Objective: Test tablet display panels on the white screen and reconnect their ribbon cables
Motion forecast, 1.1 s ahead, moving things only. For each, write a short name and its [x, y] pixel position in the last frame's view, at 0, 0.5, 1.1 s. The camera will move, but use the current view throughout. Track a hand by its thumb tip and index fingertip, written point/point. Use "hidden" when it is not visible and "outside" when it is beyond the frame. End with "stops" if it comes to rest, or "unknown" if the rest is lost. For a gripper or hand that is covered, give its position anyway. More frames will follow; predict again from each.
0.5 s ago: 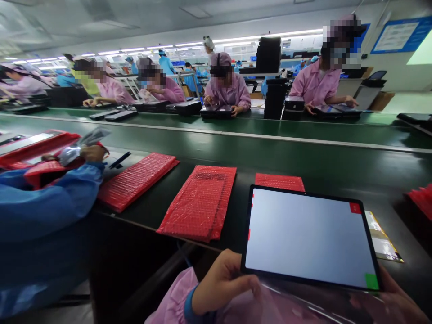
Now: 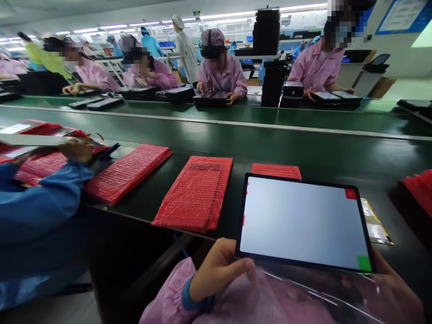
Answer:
tablet display panel: [304, 222] [296, 217] [283, 209]
clear protective film: [314, 293] [304, 292] [286, 280]
left hand: [257, 263]/[257, 283] [251, 250]/[247, 267] [244, 229]/[237, 244]

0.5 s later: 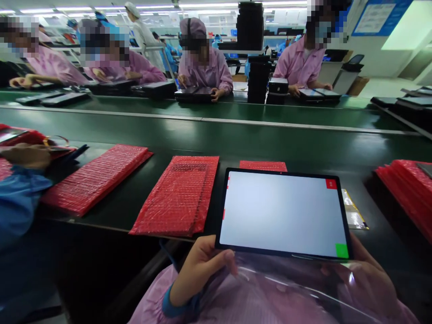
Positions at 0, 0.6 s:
tablet display panel: [282, 213] [269, 206]
clear protective film: [290, 288] [274, 277]
left hand: [238, 252]/[234, 269] [231, 231]/[225, 246]
right hand: [341, 263]/[332, 232] [332, 266]/[322, 226]

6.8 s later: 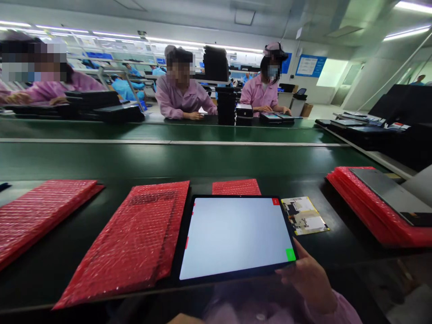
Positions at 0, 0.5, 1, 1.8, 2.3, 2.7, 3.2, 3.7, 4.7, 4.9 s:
tablet display panel: [240, 236] [233, 243] [233, 244] [237, 236] [237, 240] [236, 240] [242, 240] [249, 222] stops

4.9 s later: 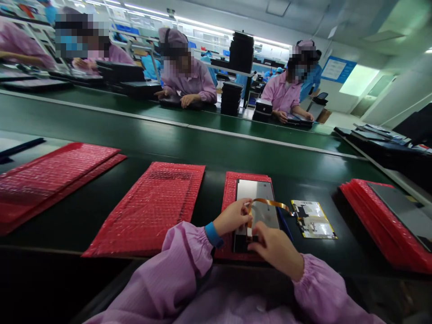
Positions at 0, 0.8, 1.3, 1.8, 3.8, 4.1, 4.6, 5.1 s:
red bubble-wrap sleeve: [149, 209] [149, 209] [149, 209] [149, 209] [149, 209] [156, 211] [157, 211] [208, 229]
orange ribbon cable: [267, 202] [268, 199] [268, 200] [269, 200] [316, 214] stops
blue plastic pry tool: [286, 227] [286, 236] [280, 236] [276, 238] [285, 222] [291, 231] stops
left hand: [252, 217]/[254, 201] [245, 202]/[247, 193] [246, 203]/[248, 194] [246, 204]/[248, 195] [119, 205]/[119, 206] [130, 201]/[120, 206] [125, 198]/[120, 204] [144, 207]/[146, 203]
right hand: [256, 239]/[257, 233] [279, 233]/[284, 233] [258, 223]/[266, 234] [256, 225]/[263, 241] [285, 239]/[280, 223] unknown

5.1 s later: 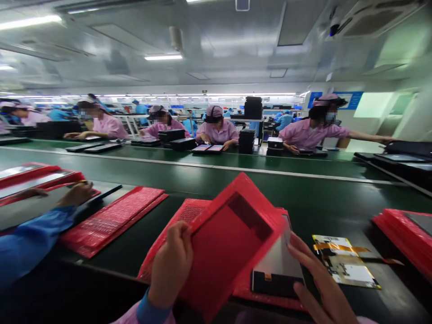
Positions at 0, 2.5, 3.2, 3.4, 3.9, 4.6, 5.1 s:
tablet display panel: [226, 252] [269, 256] [271, 243] stops
red bubble-wrap sleeve: [226, 245] [271, 251] [272, 245] stops
orange ribbon cable: [341, 248] [341, 248] [293, 252] [288, 250] [279, 239] [279, 236] [287, 237]
left hand: [184, 231]/[185, 228] [256, 252]/[256, 242] [251, 248]/[258, 245] [253, 252]/[268, 258] [268, 271]/[276, 258] [272, 291]/[266, 248] [267, 294]/[274, 279]
right hand: [295, 277]/[290, 246] outside [274, 271]/[269, 265] [269, 282]/[260, 270] [269, 278]/[271, 279] [262, 270]/[270, 273] [268, 264]/[268, 265]

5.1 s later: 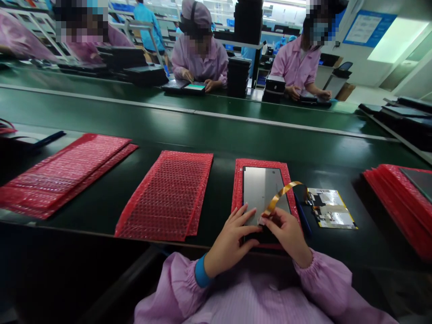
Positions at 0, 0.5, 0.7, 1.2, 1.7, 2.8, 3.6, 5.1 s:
tablet display panel: [265, 200] [265, 200] [265, 200] [265, 200] [266, 204] [273, 202] [261, 198] [265, 201]
left hand: [258, 243]/[265, 231] [255, 242]/[262, 243] [255, 242]/[262, 243] [253, 242]/[265, 230] [249, 242]/[249, 208] [257, 219]/[252, 233] [249, 223]/[249, 224] [254, 232]/[254, 228]
right hand: [261, 219]/[260, 219] [260, 223]/[258, 223] [259, 222]/[257, 222] [258, 224]/[256, 226] [271, 221]/[265, 215] [321, 224]/[317, 204] [321, 197]/[316, 190] [313, 215]/[312, 195]

